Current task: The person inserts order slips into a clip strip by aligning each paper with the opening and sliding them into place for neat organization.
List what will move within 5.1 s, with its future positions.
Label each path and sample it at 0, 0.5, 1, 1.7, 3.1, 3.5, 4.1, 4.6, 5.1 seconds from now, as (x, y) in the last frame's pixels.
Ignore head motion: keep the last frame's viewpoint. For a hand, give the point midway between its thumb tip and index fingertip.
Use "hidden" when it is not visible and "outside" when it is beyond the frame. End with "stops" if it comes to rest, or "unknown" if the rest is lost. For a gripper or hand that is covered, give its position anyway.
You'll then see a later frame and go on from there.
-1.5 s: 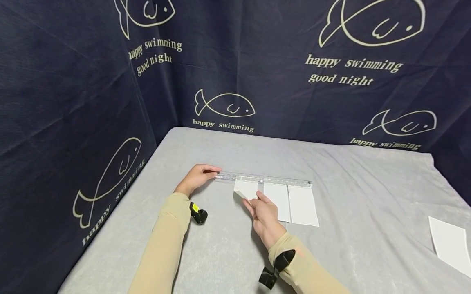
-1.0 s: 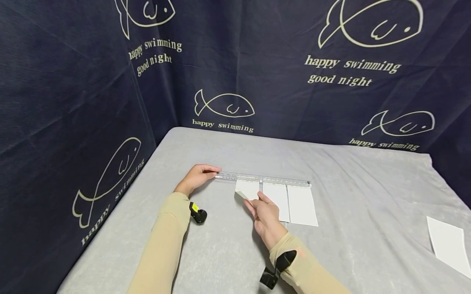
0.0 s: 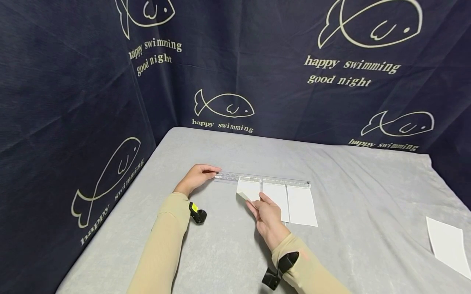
right hand: (260, 200) (261, 200) (261, 203) (264, 204) (277, 214) (279, 216) (285, 213) (294, 212) (302, 211)

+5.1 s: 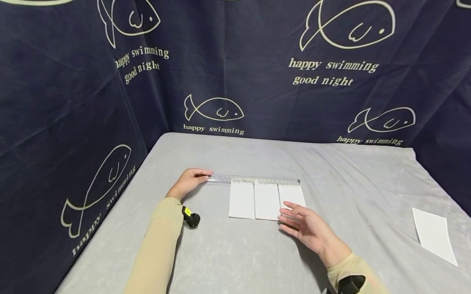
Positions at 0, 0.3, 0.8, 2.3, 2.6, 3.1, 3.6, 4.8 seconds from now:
right hand: (292, 209) (299, 207) (308, 206) (340, 204) (347, 205) (348, 202) (356, 202) (369, 205)

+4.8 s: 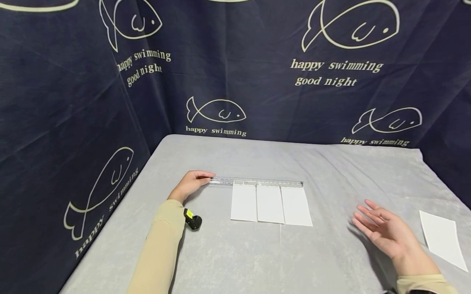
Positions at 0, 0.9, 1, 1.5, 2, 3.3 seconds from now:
right hand: (373, 208) (390, 210) (392, 210) (401, 212) (405, 213) (423, 219)

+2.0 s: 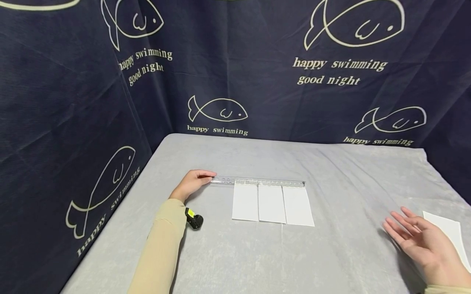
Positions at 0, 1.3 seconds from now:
right hand: (409, 214) (427, 220)

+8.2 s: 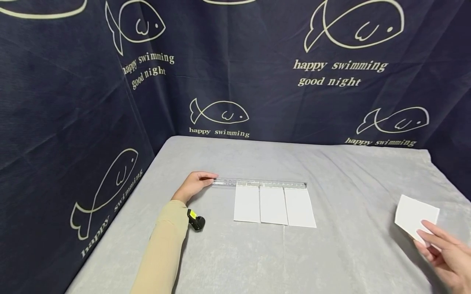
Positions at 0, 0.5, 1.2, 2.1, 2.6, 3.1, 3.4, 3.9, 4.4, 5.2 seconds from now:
white paper order slip: (417, 219) (403, 217) (385, 212) (367, 208) (359, 207) (351, 208) (347, 207) (340, 208) (334, 208) (319, 204)
right hand: (428, 228) (416, 227) (397, 223) (378, 216) (370, 215) (362, 215) (358, 214) (352, 215) (346, 214) (330, 213)

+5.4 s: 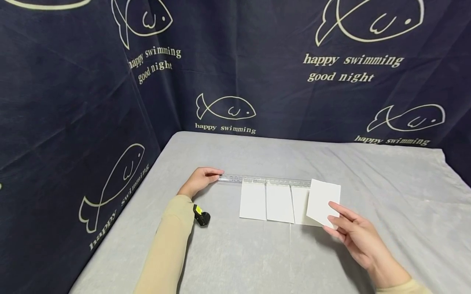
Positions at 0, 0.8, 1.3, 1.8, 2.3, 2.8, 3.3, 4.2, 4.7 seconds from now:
white paper order slip: (324, 203) (311, 203) (306, 203) (298, 201) (290, 201) (281, 200) (271, 198) (258, 198) (253, 198)
right hand: (334, 212) (321, 211) (316, 211) (306, 208) (299, 208) (290, 207) (280, 205) (268, 204) (262, 204)

